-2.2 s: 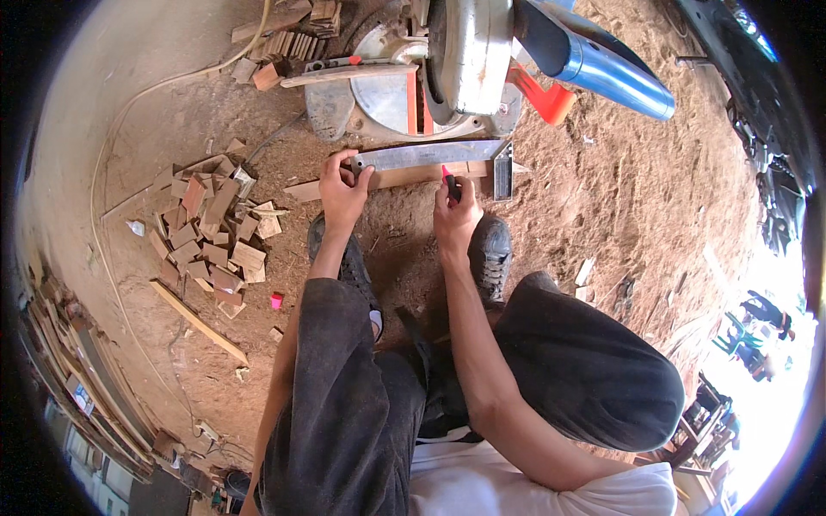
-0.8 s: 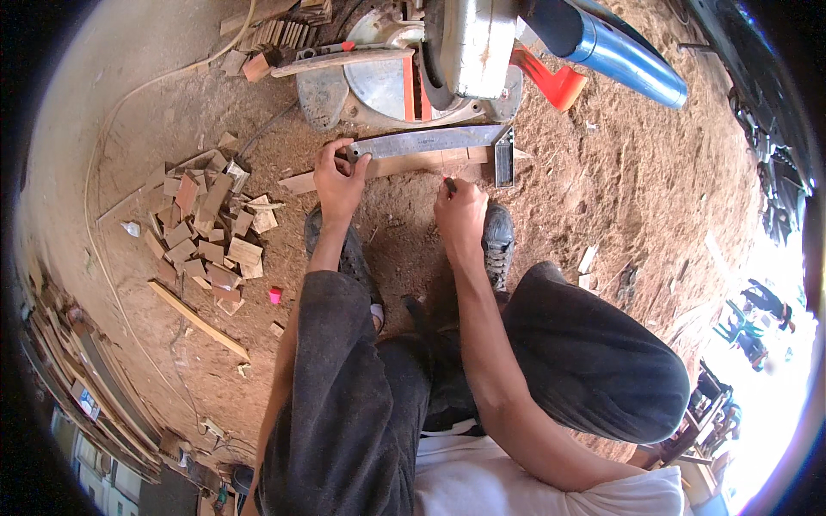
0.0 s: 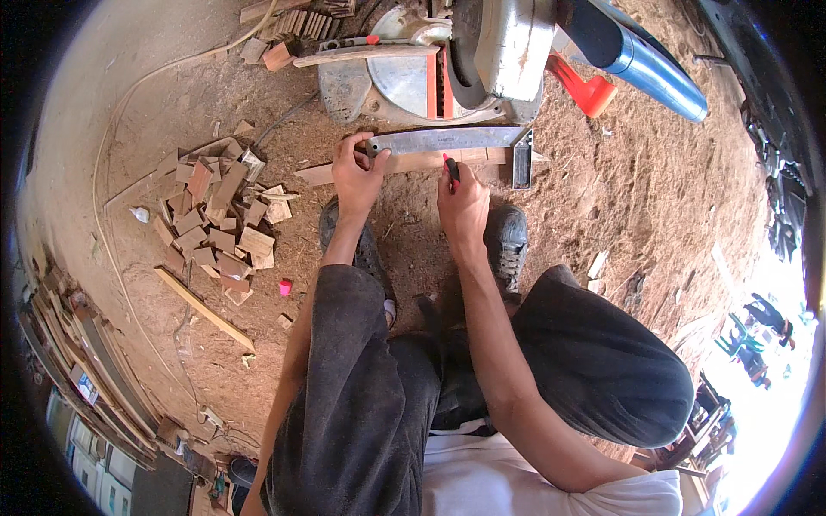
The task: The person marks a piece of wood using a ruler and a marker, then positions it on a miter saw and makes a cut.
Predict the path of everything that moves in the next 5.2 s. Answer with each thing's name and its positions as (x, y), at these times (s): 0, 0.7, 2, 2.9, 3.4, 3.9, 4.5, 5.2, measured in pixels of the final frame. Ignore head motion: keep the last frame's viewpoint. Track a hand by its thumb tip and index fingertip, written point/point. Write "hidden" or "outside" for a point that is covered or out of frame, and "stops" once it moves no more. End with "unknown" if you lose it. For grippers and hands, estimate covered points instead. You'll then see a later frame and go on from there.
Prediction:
pink and black marker: (452, 172) (443, 168) (440, 166) (433, 171) (423, 170) (417, 170) (413, 167) (417, 197)
right hand: (447, 169)/(451, 171) (439, 165)/(443, 170) (435, 166)/(443, 173) (432, 180)/(437, 171) (420, 180)/(429, 174) (412, 178)/(419, 172) (408, 177)/(417, 167) (411, 205)/(421, 200)

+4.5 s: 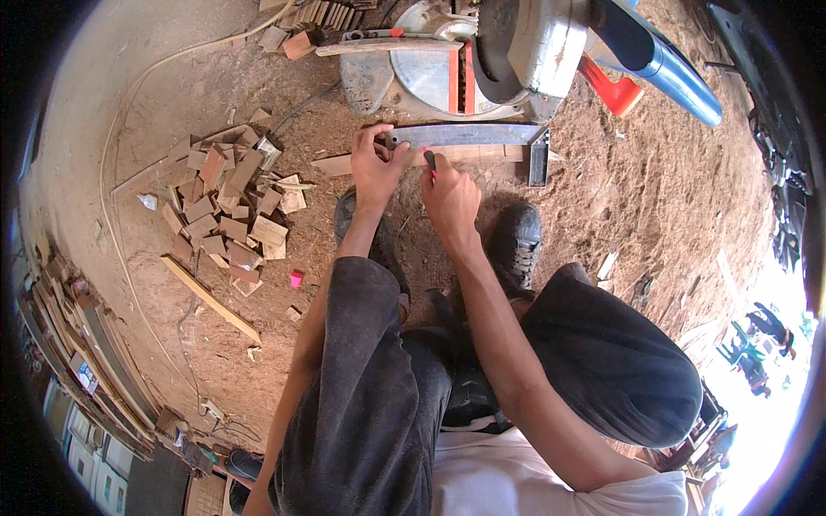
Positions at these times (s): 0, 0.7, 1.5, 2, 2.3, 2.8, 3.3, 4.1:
pink and black marker: (431, 161) (434, 191) (446, 151) (438, 155) (410, 169) (411, 165) (397, 164) (426, 185)
right hand: (426, 171)/(435, 162) (429, 199)/(438, 195) (444, 159)/(449, 141) (432, 164)/(439, 148) (405, 173)/(415, 166) (403, 165)/(416, 172) (392, 164)/(407, 169) (421, 189)/(431, 192)

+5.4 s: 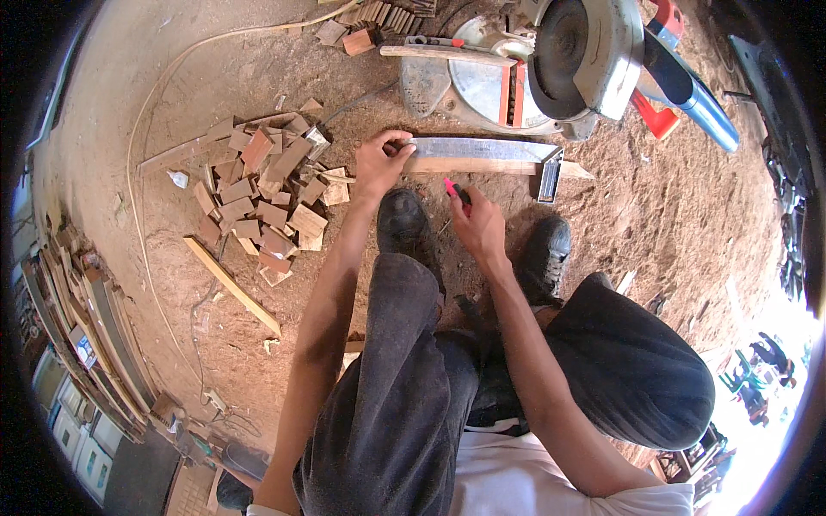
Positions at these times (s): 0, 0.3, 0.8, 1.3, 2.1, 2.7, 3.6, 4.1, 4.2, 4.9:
metal try square: (488, 150) (486, 150) (483, 148) (473, 147) (472, 146) stops
pink and black marker: (458, 193) (457, 194) (457, 194) (456, 194) (454, 194) (455, 195) (452, 193) (423, 173) stops
left hand: (412, 148)/(407, 137) (413, 147)/(406, 137) (409, 145)/(404, 137) (398, 149)/(393, 139) (398, 145)/(390, 133) (391, 146)/(383, 138) stops
right hand: (452, 197)/(462, 202) (452, 197)/(462, 201) (454, 196)/(462, 198) (453, 199)/(462, 202) (451, 197)/(460, 201) (452, 198)/(461, 203) (446, 197)/(456, 199) (417, 179)/(430, 174) (416, 179)/(428, 174) (419, 173)/(427, 180)

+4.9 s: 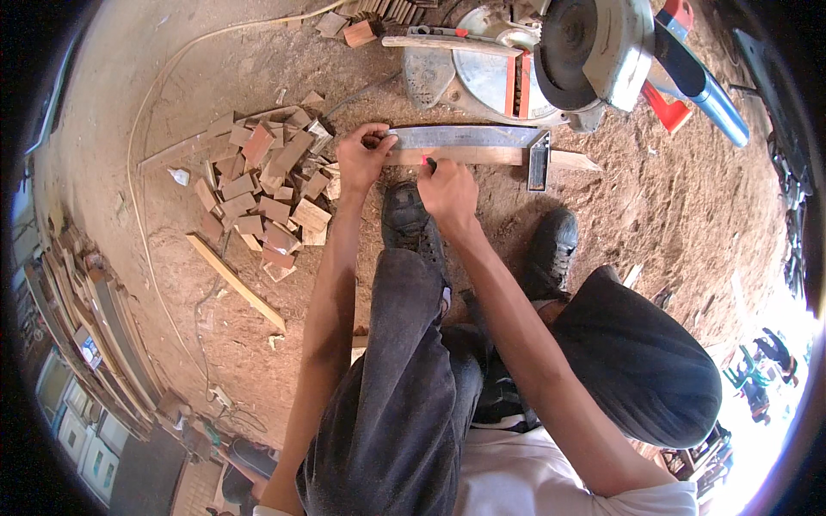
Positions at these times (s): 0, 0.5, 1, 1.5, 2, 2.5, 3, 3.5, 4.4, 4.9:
pink and black marker: (430, 164) (441, 182) (436, 178) (429, 182) (433, 186) (434, 185) (433, 184) (409, 174) (442, 207) (463, 228)
left hand: (394, 139)/(386, 128) (392, 136)/(384, 126) (385, 138)/(378, 128) (384, 140)/(376, 127) (383, 140)/(376, 128) (388, 139)/(380, 126) (394, 139)/(384, 126) (391, 138)/(384, 127) (391, 136)/(384, 127) (381, 125)/(377, 113)
right hand: (425, 166)/(433, 173) (437, 186)/(445, 192) (445, 177)/(446, 185) (422, 190)/(438, 175) (424, 190)/(440, 175) (426, 191)/(441, 176) (426, 191)/(441, 175) (404, 180)/(412, 160) (395, 169)/(401, 159) (462, 241)/(458, 229)

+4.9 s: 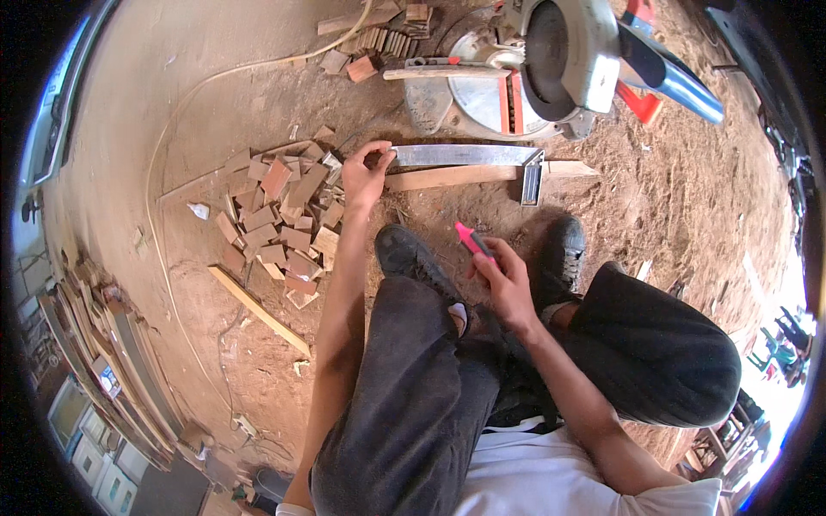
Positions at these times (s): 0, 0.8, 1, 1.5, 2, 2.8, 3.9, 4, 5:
metal try square: (470, 156) (499, 150) stops
pink and black marker: (476, 243) (555, 246) (747, 337) (781, 325) (778, 319) (756, 257) (756, 300) (756, 305) (613, 237)
pink marker cap: hidden hidden hidden (353, 279) (340, 272) (745, 249) (749, 302) (751, 319) (606, 236)
left hand: (392, 153)/(387, 142) (460, 250)/(461, 228) (430, 214)/(425, 197) (352, 284)/(344, 270) (327, 261)/(316, 252) (662, 215)/(705, 155) (676, 267)/(727, 224) (666, 270)/(728, 237) (392, 237)/(398, 199)
right hand: (476, 254)/(472, 244) (541, 262)/(547, 245) (744, 349)/(744, 314) (781, 325)/(778, 289) (779, 342)/(772, 312) (730, 256)/(706, 225) (724, 302)/(717, 273) (722, 308)/(715, 281) (614, 240)/(614, 227)

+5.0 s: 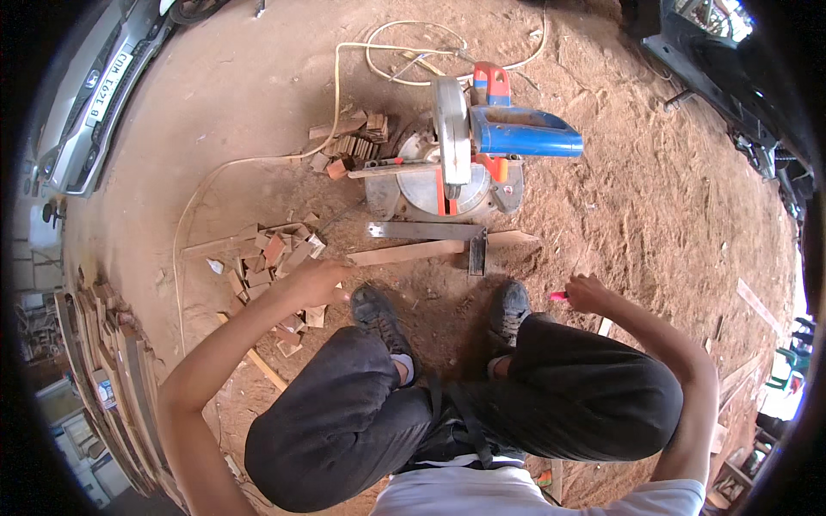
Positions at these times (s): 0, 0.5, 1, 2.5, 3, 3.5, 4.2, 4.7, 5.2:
metal try square: (436, 231) (436, 231) (434, 232) (564, 221) hidden hidden hidden (498, 186) (498, 186)
long wood strip with pointed ends: (439, 248) (439, 248) (435, 242) (389, 179) (384, 163) (385, 165) (390, 174) stops
miter saw head with blue handle: (469, 132) (469, 132) (469, 132) (469, 132) (469, 132) (469, 132) (470, 144) (470, 161) (470, 167)
left hand: (347, 298)/(355, 271) (393, 263)/(394, 244) (401, 270)/(401, 250) (357, 204)/(343, 186) (364, 202)/(345, 183) (364, 201)/(345, 180) (366, 201)/(347, 175) stops
right hand: (567, 300)/(567, 287) (490, 275)/(501, 280) (479, 276)/(484, 282) (552, 216)/(551, 206) (529, 231)/(533, 212) (676, 200)/(679, 187) (516, 197)/(515, 152) (513, 228)/(508, 207) (506, 235)/(506, 218)

